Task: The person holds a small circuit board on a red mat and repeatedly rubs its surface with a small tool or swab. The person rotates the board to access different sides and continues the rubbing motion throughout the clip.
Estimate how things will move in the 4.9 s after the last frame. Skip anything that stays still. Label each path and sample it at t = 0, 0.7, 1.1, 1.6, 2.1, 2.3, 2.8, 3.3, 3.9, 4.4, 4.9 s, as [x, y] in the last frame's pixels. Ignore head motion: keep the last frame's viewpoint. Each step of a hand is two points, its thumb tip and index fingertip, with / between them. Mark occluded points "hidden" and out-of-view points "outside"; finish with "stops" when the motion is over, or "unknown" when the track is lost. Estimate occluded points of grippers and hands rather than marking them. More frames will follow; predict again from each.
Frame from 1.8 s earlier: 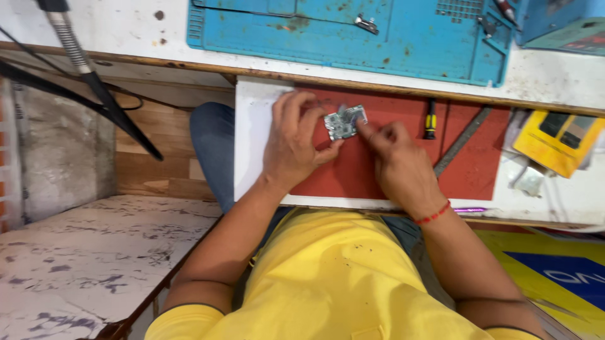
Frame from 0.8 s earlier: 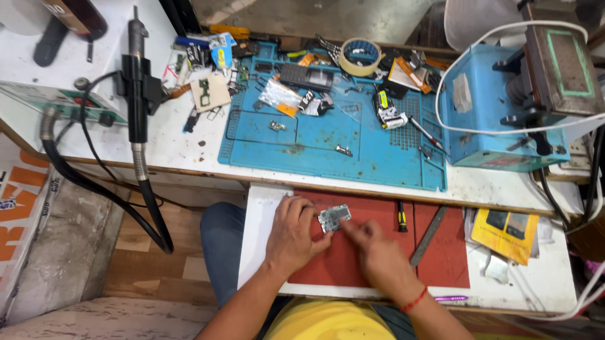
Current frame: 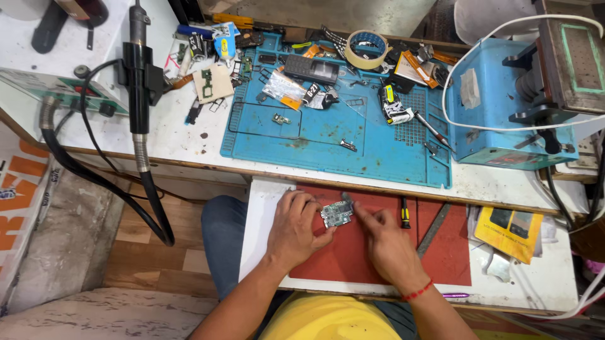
small grey cleaning brush: [349, 201] [335, 215] [338, 210] [345, 202] [344, 200] [348, 196] [347, 199] [348, 198] [334, 215] [344, 206] [346, 200]
right hand: [371, 233]/[356, 209] [366, 246]/[341, 217] [370, 242]/[347, 215] [369, 234]/[353, 210] [369, 229]/[353, 208] [372, 227]/[357, 204] [369, 226]/[354, 205] [372, 229]/[356, 205] [370, 240]/[348, 214] [371, 234]/[351, 210] [371, 233]/[357, 206]

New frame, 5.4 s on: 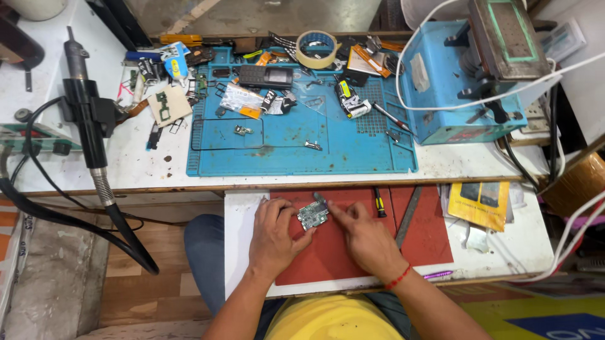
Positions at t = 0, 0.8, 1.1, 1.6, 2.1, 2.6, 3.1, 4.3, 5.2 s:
small grey cleaning brush: [320, 200] [323, 199] [320, 212] [324, 199] [319, 192] [306, 199] [317, 199] [314, 216] [319, 199]
right hand: [350, 229]/[330, 205] [350, 228]/[332, 206] [349, 236]/[328, 213] [351, 225]/[336, 204] [348, 220]/[328, 199] [341, 228]/[318, 207] [350, 224]/[326, 205] [352, 238]/[325, 219] [351, 229]/[330, 207]

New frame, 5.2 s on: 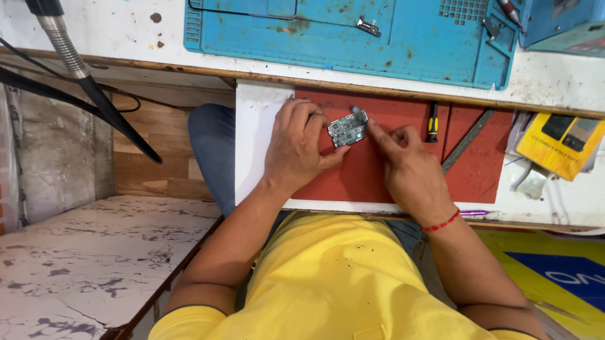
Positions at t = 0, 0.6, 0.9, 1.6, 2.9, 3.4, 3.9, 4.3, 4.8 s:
small grey cleaning brush: [360, 115] [353, 135] [350, 132] [355, 123] [347, 134] [345, 138] [343, 130] [363, 106] [362, 108]
right hand: [392, 158]/[372, 127] [386, 172]/[362, 137] [380, 163]/[354, 126] [391, 161]/[370, 135] [386, 170]/[361, 142] [385, 169]/[356, 143] [382, 164]/[354, 139] [389, 147]/[371, 120] [389, 150]/[373, 122]

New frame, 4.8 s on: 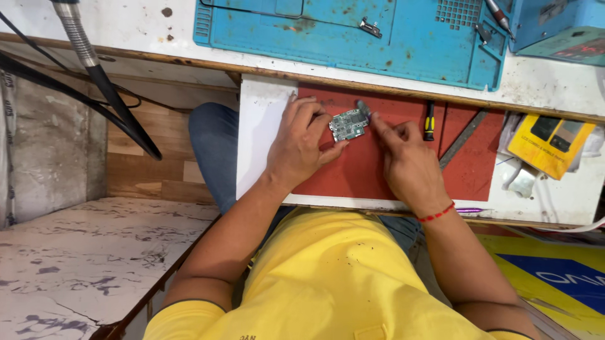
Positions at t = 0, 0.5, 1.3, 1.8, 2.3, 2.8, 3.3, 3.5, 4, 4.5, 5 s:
small grey cleaning brush: [364, 109] [366, 107] [346, 139] [349, 135] [354, 128] [359, 127] [354, 128] [347, 133] [346, 132] [347, 130] [354, 123]
right hand: [390, 151]/[374, 122] [390, 148]/[374, 121] [380, 172]/[354, 143] [389, 166]/[361, 140] [391, 165]/[366, 136] [392, 160]/[367, 131] [390, 159]/[364, 130] [384, 165]/[359, 137] [380, 162]/[355, 134] [382, 164]/[358, 135] [386, 160]/[362, 129]

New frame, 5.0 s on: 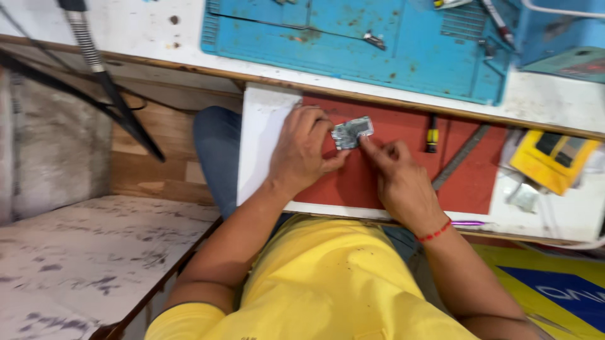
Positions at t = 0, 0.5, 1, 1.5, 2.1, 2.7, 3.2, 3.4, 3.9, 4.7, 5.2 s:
small grey cleaning brush: [354, 130] [355, 124] [365, 117] [361, 126] [370, 114] [356, 126] [350, 127] [351, 132] [349, 123] [358, 126] [354, 127]
right hand: [387, 167]/[363, 136] [383, 163]/[365, 135] [385, 153]/[374, 130] [388, 166]/[371, 135] [392, 151]/[378, 124] [388, 161]/[364, 134] [384, 163]/[360, 134] [389, 174]/[363, 142] [380, 163]/[358, 134] [392, 163]/[367, 135] [393, 161]/[366, 134]

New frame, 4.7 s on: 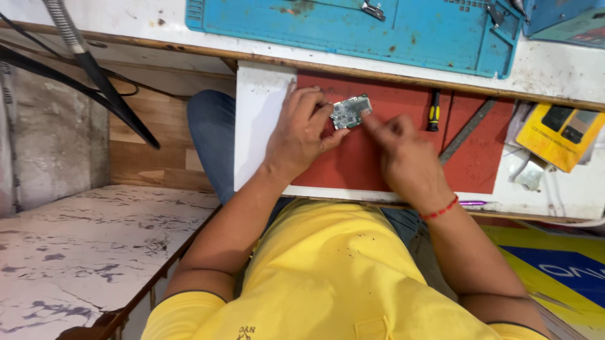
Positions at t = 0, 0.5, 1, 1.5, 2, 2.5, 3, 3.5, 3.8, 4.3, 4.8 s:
small grey cleaning brush: [354, 109] [350, 109] [348, 111] [352, 109] [353, 106] [363, 102] [365, 102] [369, 103] [358, 114] [363, 106] [365, 104]
right hand: [389, 147]/[364, 118] [391, 145]/[363, 117] [385, 145]/[359, 117] [387, 145]/[361, 116] [387, 147]/[365, 116] [392, 143]/[373, 112] [391, 144]/[375, 112] [394, 146]/[377, 114] [389, 153]/[369, 120] [391, 146]/[373, 116] [389, 144]/[374, 113]

